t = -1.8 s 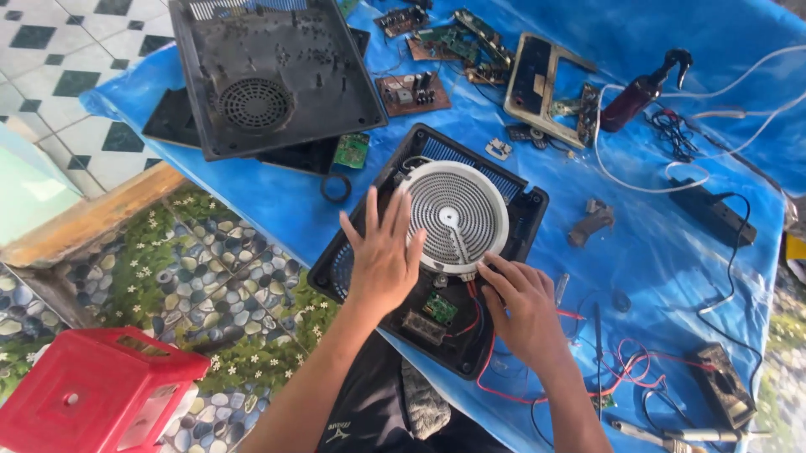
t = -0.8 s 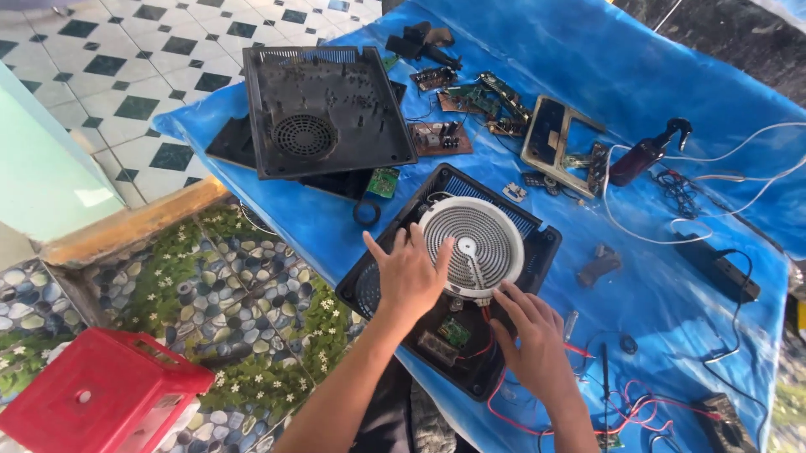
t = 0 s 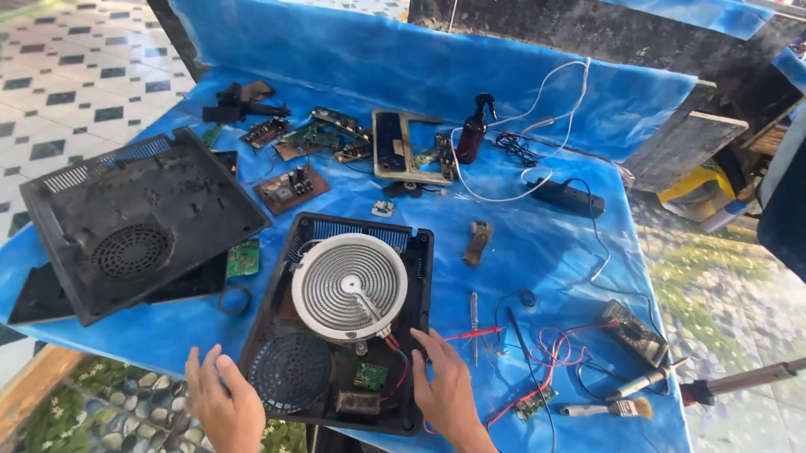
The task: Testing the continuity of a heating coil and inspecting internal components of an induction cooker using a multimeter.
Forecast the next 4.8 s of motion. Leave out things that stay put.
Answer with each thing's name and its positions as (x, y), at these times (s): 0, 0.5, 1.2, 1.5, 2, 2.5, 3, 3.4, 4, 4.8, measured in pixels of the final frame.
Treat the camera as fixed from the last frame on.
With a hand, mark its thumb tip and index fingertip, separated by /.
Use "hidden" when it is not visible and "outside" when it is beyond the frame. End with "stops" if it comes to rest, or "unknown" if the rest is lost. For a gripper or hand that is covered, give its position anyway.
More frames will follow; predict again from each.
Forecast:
small green circuit board: (535, 401) (535, 401) (535, 401) (535, 401) (522, 403) (532, 417) (554, 403) (586, 355) (543, 321) (543, 321)
left hand: (221, 356)/(224, 351) (197, 367)/(229, 349) (210, 312)/(213, 300) unknown
right hand: (415, 357)/(411, 332) (416, 351)/(412, 328) (412, 314)/(416, 297) (445, 349)/(444, 343) (512, 410)/(524, 388) (547, 431)/(541, 413) (586, 401)/(580, 395) (578, 359)/(583, 346) (439, 361)/(446, 336) (395, 361)/(403, 336)

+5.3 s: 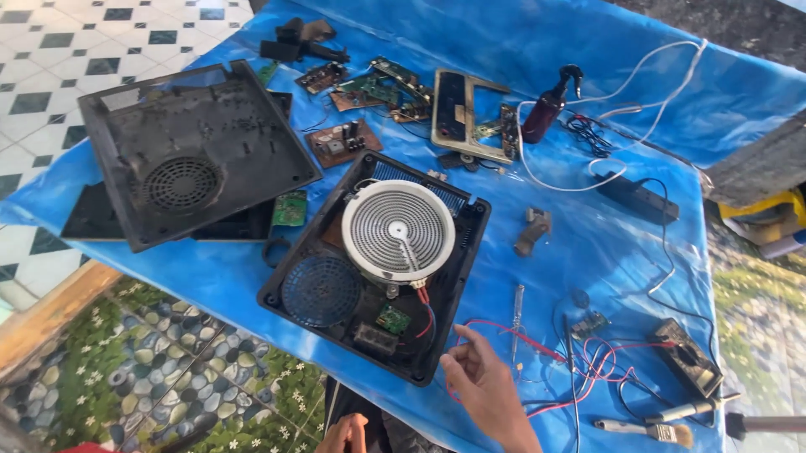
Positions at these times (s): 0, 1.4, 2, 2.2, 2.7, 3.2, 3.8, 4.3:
clear-handled tester screwdriver: (516, 321) (522, 326) (444, 287) (427, 281) (411, 272) (408, 270) (401, 270) (430, 257)
left hand: (352, 416)/(367, 422) (297, 255)/(296, 259) (295, 251)/(294, 259) (294, 253)/(292, 257) (297, 254)/(292, 253) (297, 255)/(291, 252) (296, 255)/(290, 250) (297, 255)/(292, 245)
right hand: (447, 360)/(455, 327) (513, 298)/(529, 299) (465, 276)/(462, 263) (428, 271)/(425, 248) (408, 270)/(403, 251) (405, 264)/(403, 246) (393, 264)/(403, 254) (436, 237)/(442, 234)

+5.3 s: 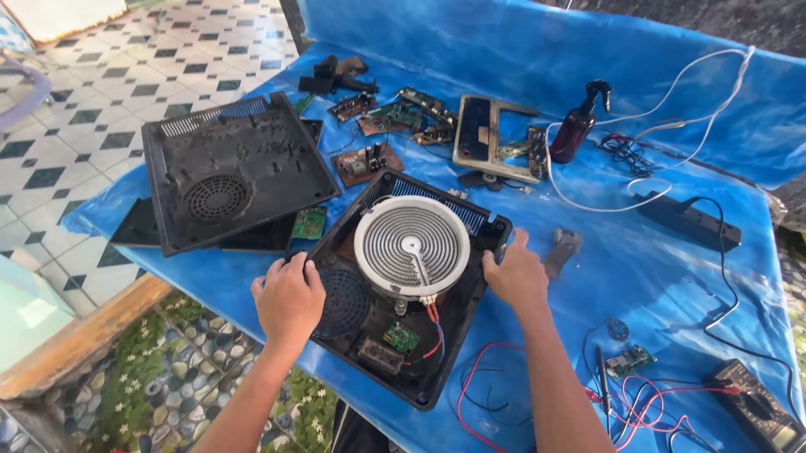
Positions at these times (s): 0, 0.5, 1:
clear-handled tester screwdriver: (505, 249) (522, 269) (519, 233)
right hand: (490, 253)/(517, 234) (507, 282)/(532, 272) (527, 217)/(522, 204)

